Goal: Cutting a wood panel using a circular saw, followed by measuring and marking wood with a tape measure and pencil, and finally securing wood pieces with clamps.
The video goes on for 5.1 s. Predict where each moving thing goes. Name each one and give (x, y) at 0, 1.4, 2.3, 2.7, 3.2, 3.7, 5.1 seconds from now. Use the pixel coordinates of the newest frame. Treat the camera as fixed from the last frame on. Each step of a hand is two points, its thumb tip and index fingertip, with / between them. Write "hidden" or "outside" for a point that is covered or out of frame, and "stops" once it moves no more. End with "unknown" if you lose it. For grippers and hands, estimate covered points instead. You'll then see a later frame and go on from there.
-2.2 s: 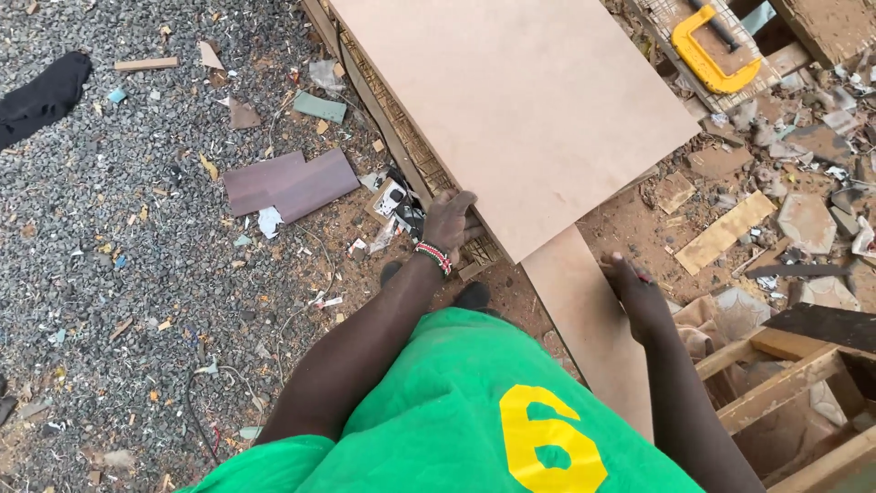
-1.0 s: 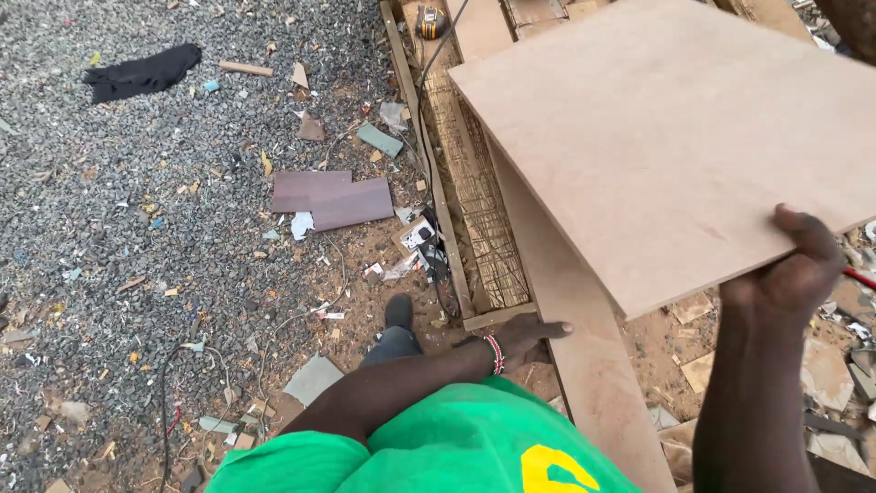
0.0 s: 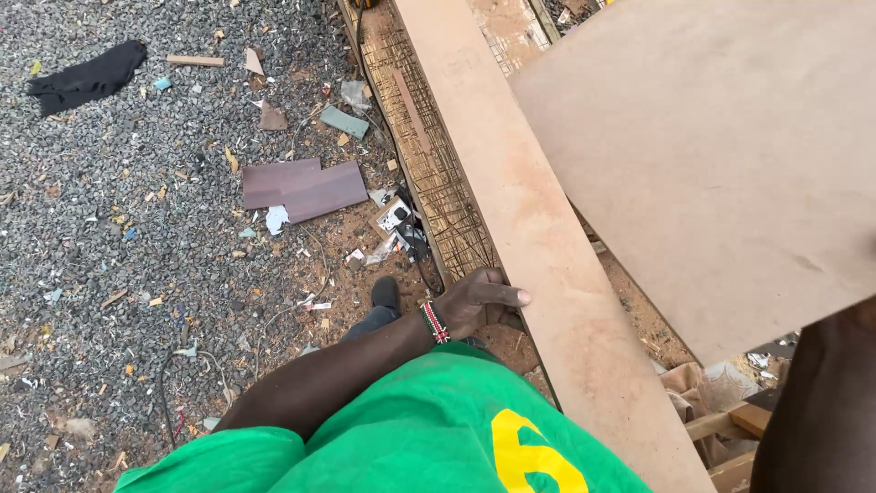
wide wood panel: (725, 164) (548, 119) (548, 119) (534, 135) (561, 192) (555, 220) (507, 112)
long narrow wood plank: (534, 226) (521, 207) (486, 187) (468, 186) (466, 175) (443, 169) (430, 109)
red pencil: hidden (640, 300) (584, 252) (572, 257) (555, 264) (547, 262) (559, 273)
left hand: (523, 298)/(534, 295) (508, 303)/(521, 300) (506, 308)/(502, 329) (433, 210)/(424, 238) (434, 187)/(409, 202) (421, 197)/(406, 212) (426, 156)/(395, 150)
right hand: (869, 221)/(847, 147) (586, 283)/(575, 263) (548, 259)/(533, 254) (551, 269)/(549, 290) (541, 238)/(553, 282) (532, 230)/(548, 270) (542, 243)/(543, 272)

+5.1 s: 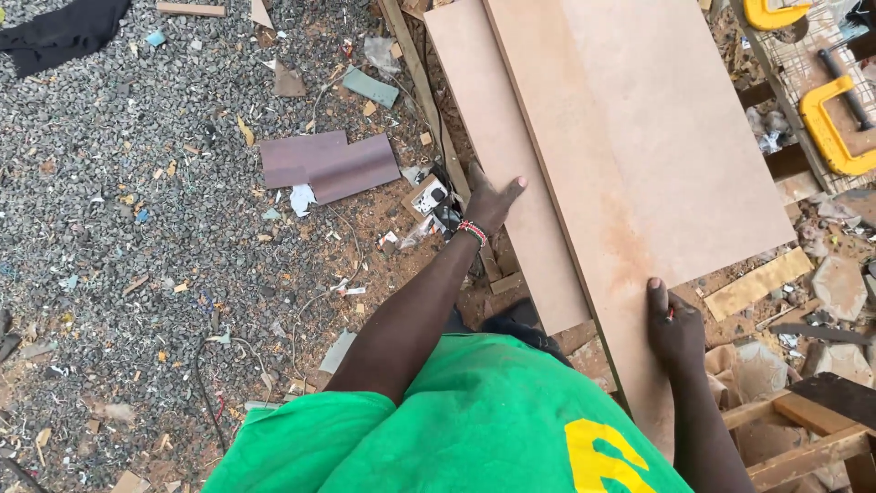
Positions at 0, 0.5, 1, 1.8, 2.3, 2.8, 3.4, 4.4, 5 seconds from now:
wide wood panel: (623, 130) (624, 130) (615, 161) (679, 153) (693, 215) (773, 419) (773, 419) (773, 419) (730, 320)
long narrow wood plank: (589, 164) (584, 161) (586, 175) (704, 363) (704, 363) (704, 363) (704, 363) (704, 363) (634, 288)
yellow C-clamp: (835, 126) (835, 126) (835, 126) (863, 161) (852, 234) (720, 339) (717, 343) (685, 311) (670, 311)
red pencil: (671, 314) (674, 310) (676, 306) (771, 146) (776, 247) (785, 394) (749, 370) (737, 359) (729, 354)
left hand: (524, 179)/(477, 163) (528, 179)/(485, 161) (528, 201)/(484, 180) (546, 193)/(495, 166) (537, 195)/(499, 185) (669, 298)/(706, 278) (714, 348)/(728, 339) (659, 321)/(640, 316) (587, 313)/(593, 271)
right hand: (656, 283)/(646, 307) (662, 276)/(657, 302) (658, 296)/(661, 309) (788, 148)/(804, 130) outside (720, 368)/(725, 354) (694, 346)/(699, 329) (677, 332)/(693, 328) (670, 332)/(682, 320)

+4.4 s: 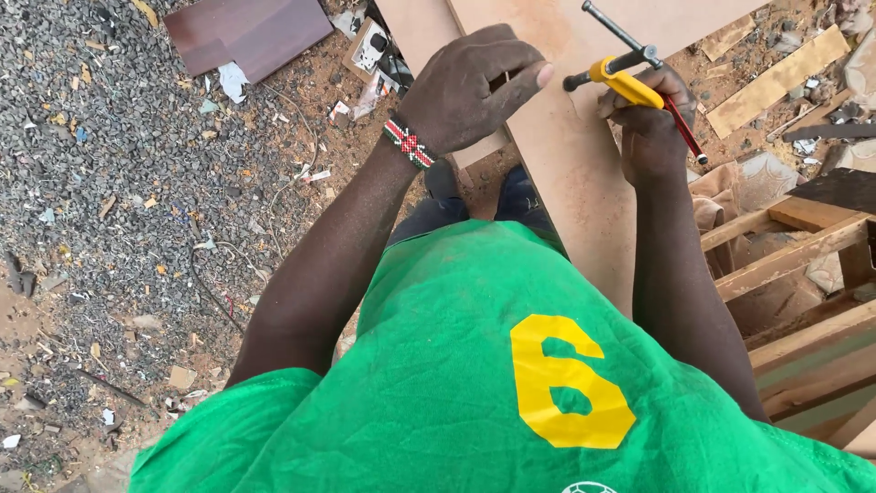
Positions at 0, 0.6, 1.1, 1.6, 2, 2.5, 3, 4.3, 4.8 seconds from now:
wide wood panel: (643, 16) (618, 20) (625, 15) (626, 30) (629, 29) (619, 33) (621, 34) (598, 33) outside
long narrow wood plank: (534, 21) (523, 39) (518, 28) (527, 41) (525, 38) (523, 44) (524, 44) (513, 42) outside
red pencil: (683, 129) (676, 126) (673, 119) (651, 134) (611, 150) (599, 161) (598, 160) (600, 124) (600, 116)
left hand: (545, 71)/(535, 80) (509, 116)/(506, 54) (509, 114)/(506, 53) (507, 117)/(508, 55) (458, 192)/(503, 69) (468, 106)/(505, 68) (461, 100)/(504, 68) (457, 107)/(500, 68) (582, 34)/(573, 69)
right hand: (613, 113)/(630, 100) (607, 118)/(619, 95) (613, 116)/(626, 94) (612, 106)/(642, 92) (583, 130)/(610, 164) (572, 129)/(589, 148) (572, 129)/(586, 123) (613, 84)/(660, 89) (619, 73)/(635, 95)

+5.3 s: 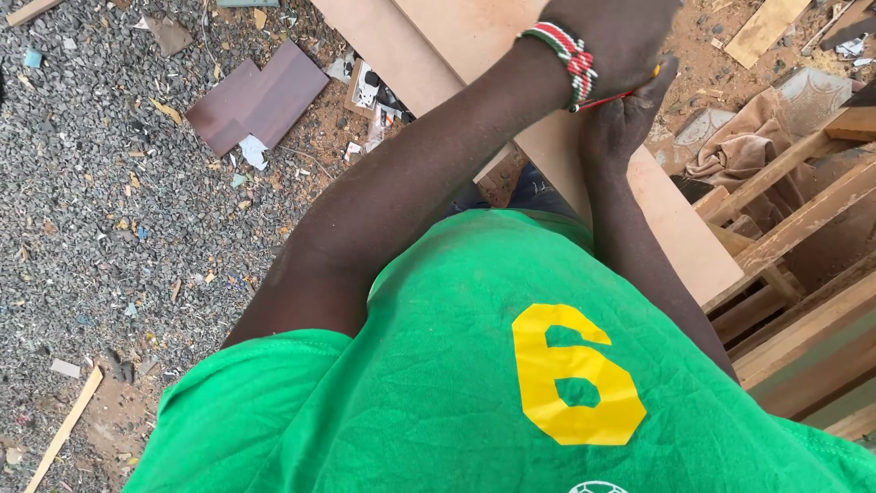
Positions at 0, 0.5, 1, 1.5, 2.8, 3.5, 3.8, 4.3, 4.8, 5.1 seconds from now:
wide wood panel: (397, 48) (397, 48) (397, 48) (397, 48) (397, 48) (397, 48) outside outside outside outside
long narrow wood plank: (472, 25) (472, 25) (472, 25) (472, 25) (472, 25) (472, 25) (472, 25) outside outside outside
yellow C-clamp: (656, 70) (615, 70) (615, 78) hidden hidden (610, 82) (610, 82) hidden hidden hidden
red pencil: (602, 101) (611, 105) (606, 116) (598, 118) (602, 124) outside outside outside outside outside
left hand: (647, 54)/(660, 41) (592, 97)/(598, 94) outside/(617, 30) (684, 60)/(660, 65) (637, 136)/(643, 124) (396, 43)/(403, 26) outside outside outside outside
right hand: (619, 64)/(636, 71) (604, 75)/(632, 81) (606, 76)/(630, 86) (617, 79)/(682, 56) (617, 88)/(635, 72) outside outside unknown

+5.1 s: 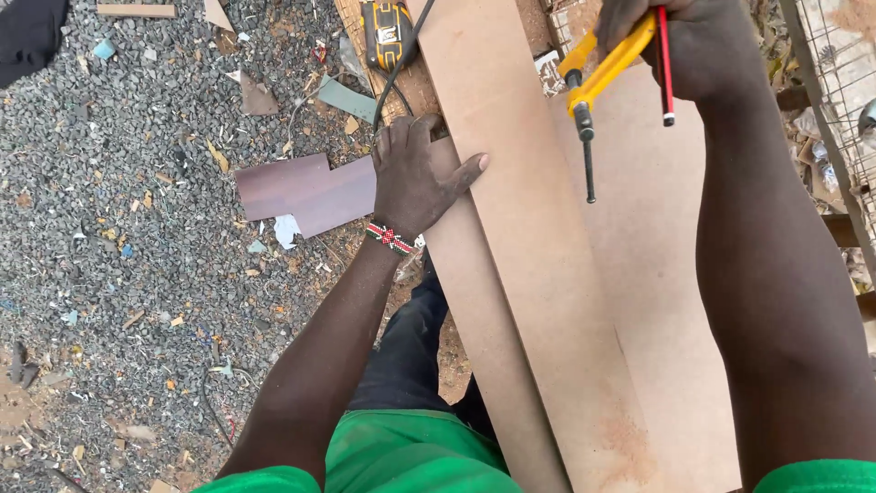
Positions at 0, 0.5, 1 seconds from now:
wide wood panel: (616, 288) (642, 291) (642, 291)
yellow C-clamp: (602, 68) (571, 79) (544, 89)
red pencil: (665, 66) (649, 26) outside
left hand: (484, 162)/(438, 125) (602, 183)/(619, 77) outside/(621, 11)

